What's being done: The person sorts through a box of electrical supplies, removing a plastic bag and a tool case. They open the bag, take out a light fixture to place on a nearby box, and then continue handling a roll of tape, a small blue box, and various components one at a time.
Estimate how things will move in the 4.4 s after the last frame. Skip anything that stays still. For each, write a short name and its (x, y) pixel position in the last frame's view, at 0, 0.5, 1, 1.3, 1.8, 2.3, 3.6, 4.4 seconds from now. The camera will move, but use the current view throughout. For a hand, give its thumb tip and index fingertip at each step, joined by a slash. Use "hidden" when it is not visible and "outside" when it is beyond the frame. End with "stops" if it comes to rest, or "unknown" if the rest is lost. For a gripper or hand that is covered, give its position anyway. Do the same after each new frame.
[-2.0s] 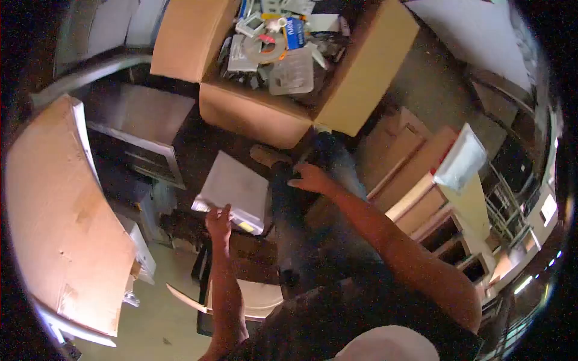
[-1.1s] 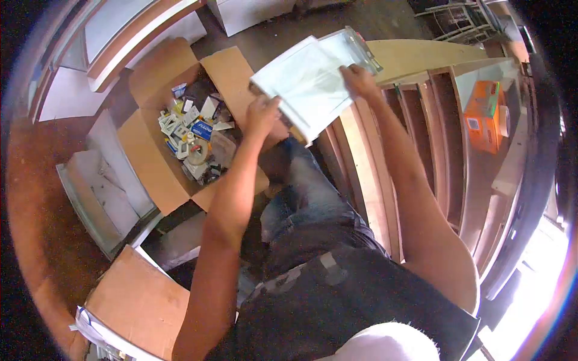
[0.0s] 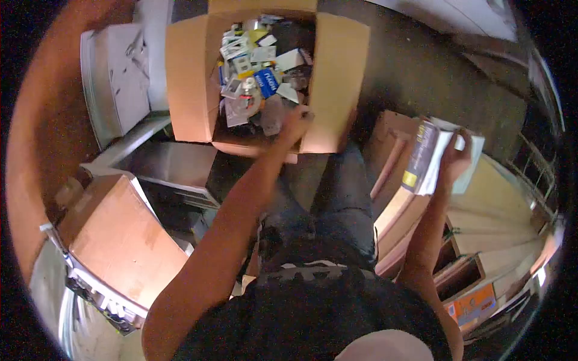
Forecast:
translucent yellow tool case: hidden hidden hidden (263, 45) (261, 62) (251, 79) (245, 106) (239, 92)
white plastic bag with red lettering: hidden hidden hidden (274, 39) (274, 39) (274, 39) (282, 40) (328, 65)
small white and blue package: (289, 60) (275, 60) (267, 60) (267, 60) (267, 60) (267, 60) (267, 60) hidden
left hand: (314, 117)/(309, 109) (244, 141)/(240, 136) (247, 140)/(245, 135) (247, 141)/(246, 135) (244, 136)/(242, 130) (247, 103)/(240, 101) (236, 136)/(229, 133) (230, 109)/(225, 104)
right hand: (453, 131)/(457, 128) (287, 65)/(294, 53) (294, 40)/(296, 27) (277, 51)/(279, 41) (273, 85)/(270, 65) (264, 97)/(263, 85) (293, 45)/(305, 35) (367, 84)/(367, 75)

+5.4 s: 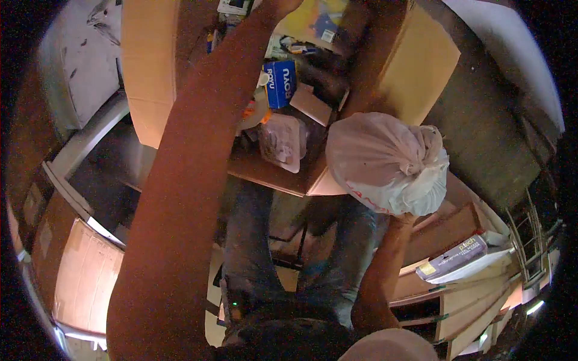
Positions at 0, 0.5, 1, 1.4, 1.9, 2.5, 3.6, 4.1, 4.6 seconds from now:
white plastic bag with red lettering: (387, 164) (365, 169) (384, 173) (386, 191) (415, 293) hidden hidden hidden hidden
left hand: outside (337, 130)/(339, 114) (348, 153)/(346, 125) (379, 198)/(386, 175) (380, 280)/(393, 267) unknown
right hand: (415, 184)/(418, 169) (407, 161)/(407, 147) (424, 183)/(427, 167) (405, 185)/(407, 174) (438, 278)/(434, 267) unknown

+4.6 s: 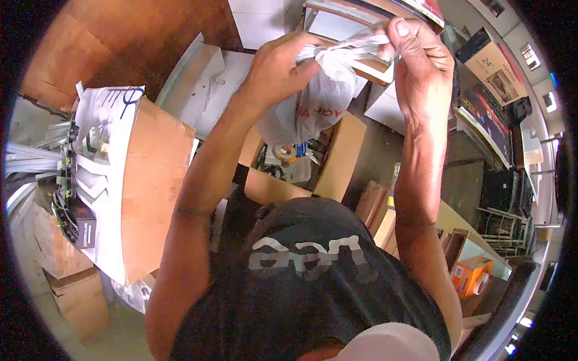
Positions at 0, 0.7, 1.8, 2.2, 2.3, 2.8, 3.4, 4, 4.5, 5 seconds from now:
white plastic bag with red lettering: (309, 101) (312, 93) (302, 164) (324, 168) (334, 168) (365, 165) (346, 171) (330, 181) (327, 159) (328, 156)
left hand: (312, 61)/(319, 44) (270, 53)/(273, 48) (257, 128)/(259, 133) (275, 124)/(285, 129) (288, 121)/(297, 122) (358, 148)/(339, 102) (314, 159)/(325, 124) (345, 168)/(345, 125) (348, 145)/(339, 104) (358, 138)/(340, 97)
right hand: (403, 28)/(386, 29) (343, 61)/(340, 65) (342, 155)/(337, 154) (369, 173)/(361, 176) (379, 180)/(373, 177) (385, 224)/(393, 199) (365, 210)/(367, 196) (314, 188)/(315, 171) (315, 167)/(325, 170) (330, 166)/(331, 161)

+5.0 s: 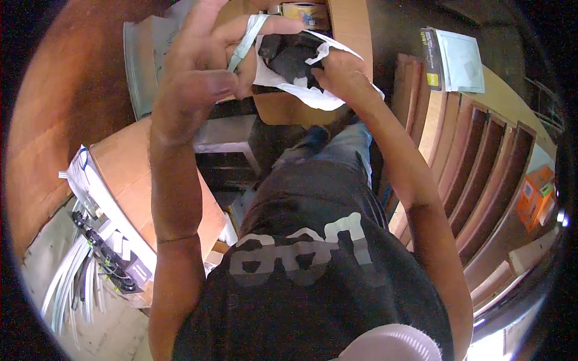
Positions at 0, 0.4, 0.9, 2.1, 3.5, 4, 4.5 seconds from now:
white plastic bag with red lettering: (298, 68) (315, 75) (331, 69) (450, 201) (485, 225) (443, 212) (424, 163)
left hand: (257, 53)/outside (216, 101)/outside (226, 33)/outside (437, 130)/(428, 133) (529, 198)/(515, 189) (473, 169)/(476, 152) (409, 164)/(423, 152)
right hand: (324, 68)/(323, 58) (341, 55)/(342, 54) (373, 107)/(380, 84) (467, 243)/(468, 240) (517, 236)/(516, 222) (495, 219)/(490, 217) (431, 206)/(428, 192)

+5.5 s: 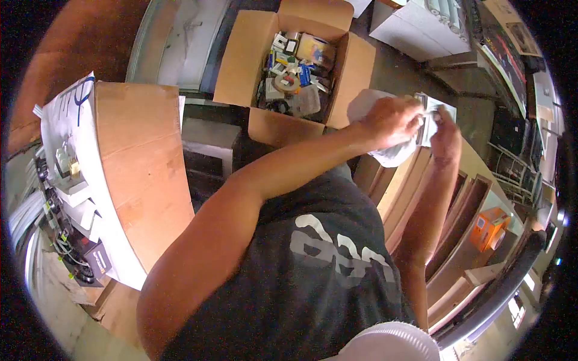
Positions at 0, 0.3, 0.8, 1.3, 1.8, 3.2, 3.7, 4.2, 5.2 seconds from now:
white plastic bag with red lettering: (384, 131) (346, 107) (376, 87) (389, 97) (378, 94) hidden (35, 174) (29, 197) (25, 142)
left hand: (418, 119)/(416, 115) (357, 103)/(355, 111) (363, 90)/(362, 94) (386, 80)/(388, 81) (384, 59)/(379, 57) (173, 249)/(171, 244) (175, 267)/(176, 264) (219, 236)/(216, 233) (292, 239)/(283, 241)
right hand: (442, 111)/(436, 107) (377, 123)/(378, 111) (373, 108)/(370, 95) (392, 95)/(392, 85) (391, 69)/(393, 65) unknown

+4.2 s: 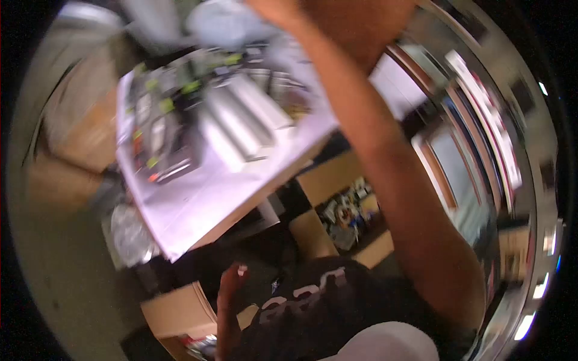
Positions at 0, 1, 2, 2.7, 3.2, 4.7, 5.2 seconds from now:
white plastic bag with red lettering: (230, 23) (370, 68) hidden hidden hidden hidden hidden
small blue Royu box: (361, 220) (361, 220) (361, 220) (358, 217) (364, 220) (350, 173) (357, 184)
left hand: (248, 272)/(243, 267) (305, 316)/(294, 314) (341, 244)/(333, 236) (345, 219)/(343, 202) (346, 213)/(347, 200) (348, 167)/(343, 164) (356, 183)/(349, 175)
right hand: outside (417, 239)/(415, 238) (395, 250)/(394, 249) (354, 216)/(360, 219) (367, 222)/(360, 222) (357, 222)/(358, 222) (356, 235)/(356, 235)

